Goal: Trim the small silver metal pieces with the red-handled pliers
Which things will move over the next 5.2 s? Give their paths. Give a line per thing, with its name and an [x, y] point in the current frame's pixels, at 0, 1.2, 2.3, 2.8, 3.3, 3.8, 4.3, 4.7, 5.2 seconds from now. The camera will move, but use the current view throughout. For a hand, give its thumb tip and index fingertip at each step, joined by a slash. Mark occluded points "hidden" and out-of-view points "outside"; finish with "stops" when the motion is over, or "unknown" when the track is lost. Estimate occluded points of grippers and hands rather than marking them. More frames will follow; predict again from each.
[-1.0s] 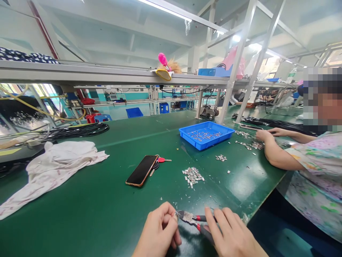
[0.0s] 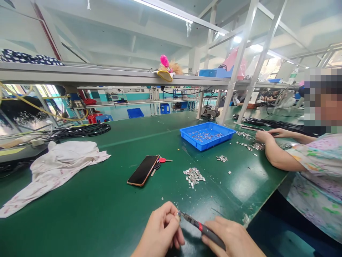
red-handled pliers: [201, 227] [199, 224] [199, 223] [202, 219] [200, 225] [202, 221] [202, 225] [204, 221] [202, 224]
right hand: [206, 232]/[210, 237] [216, 231]/[207, 212] [214, 229]/[208, 211] [208, 228]/[207, 221] [209, 229]/[207, 227] [216, 230]/[210, 211] [215, 232]/[209, 225] [217, 231]/[210, 214] [218, 232]/[208, 220]

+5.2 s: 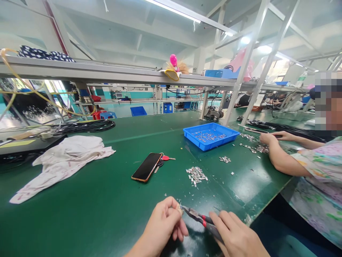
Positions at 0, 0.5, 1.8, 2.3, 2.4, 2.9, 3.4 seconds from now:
red-handled pliers: [204, 221] [205, 219] [203, 197] [204, 192] [204, 191] [205, 190] [201, 194]
small silver metal piece: [181, 207] [181, 207] hidden [211, 121] hidden hidden hidden
right hand: [220, 228]/[211, 217] [218, 228]/[211, 211] [210, 201]/[208, 189] [217, 195]/[208, 188] unknown

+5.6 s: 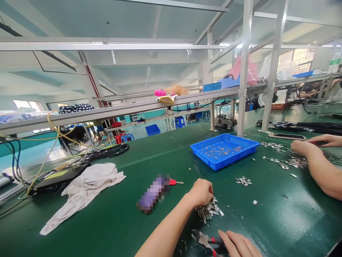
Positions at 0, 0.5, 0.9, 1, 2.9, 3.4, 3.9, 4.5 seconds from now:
red-handled pliers: hidden hidden hidden [216, 247] [194, 247] [196, 252] [192, 256] outside
small silver metal piece: hidden [199, 198] [176, 245] [176, 249] hidden hidden outside [176, 250]
left hand: [216, 197]/[212, 197] [198, 195]/[200, 197] [182, 250]/[178, 250] [180, 252]/[178, 253] unknown

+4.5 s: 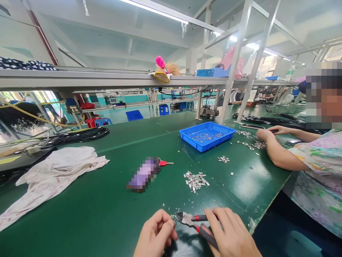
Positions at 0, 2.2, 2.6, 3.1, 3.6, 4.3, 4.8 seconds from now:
red-handled pliers: [197, 223] [200, 233] [199, 231] [202, 237] [201, 235] [197, 228] [199, 233]
small silver metal piece: [174, 218] [175, 226] [176, 225] [176, 224] [176, 222] [174, 222] [175, 219]
left hand: [178, 218]/[173, 230] [181, 224]/[177, 240] [180, 224]/[175, 240] [181, 223]/[177, 238] [182, 221]/[177, 237] [182, 219]/[176, 235] [179, 218]/[178, 232]
right hand: [212, 227]/[206, 213] [214, 233]/[209, 227] [213, 231]/[207, 214] [205, 240]/[212, 250] [205, 236]/[209, 243] [212, 229]/[207, 213] [199, 242]/outside

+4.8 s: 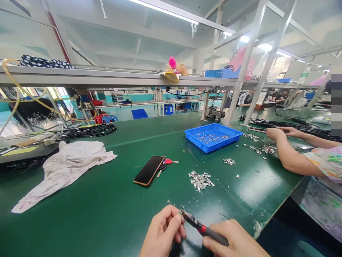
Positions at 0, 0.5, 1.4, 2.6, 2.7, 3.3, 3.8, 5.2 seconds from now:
red-handled pliers: [204, 229] [203, 224] [203, 221] [204, 228] [204, 224] [201, 222] [200, 224] [201, 228]
left hand: [186, 212]/[184, 226] [187, 214]/[181, 230] [185, 211]/[180, 227] [186, 212]/[183, 225] [185, 212]/[182, 225] [183, 212]/[179, 226] [182, 213]/[177, 229] [182, 213]/[179, 227]
right hand: [204, 238]/outside [217, 225]/[212, 210] [218, 227]/[212, 212] [203, 238]/outside [202, 234]/outside [214, 226]/[209, 216] [213, 223]/[210, 209] [207, 233]/[210, 242]

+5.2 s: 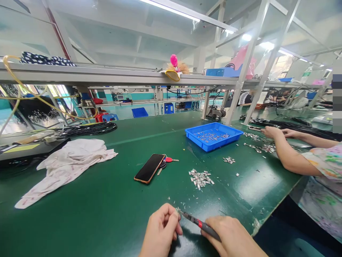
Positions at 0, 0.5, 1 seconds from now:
right hand: [206, 230]/[209, 239] [212, 222]/[208, 211] [202, 227]/[214, 246]

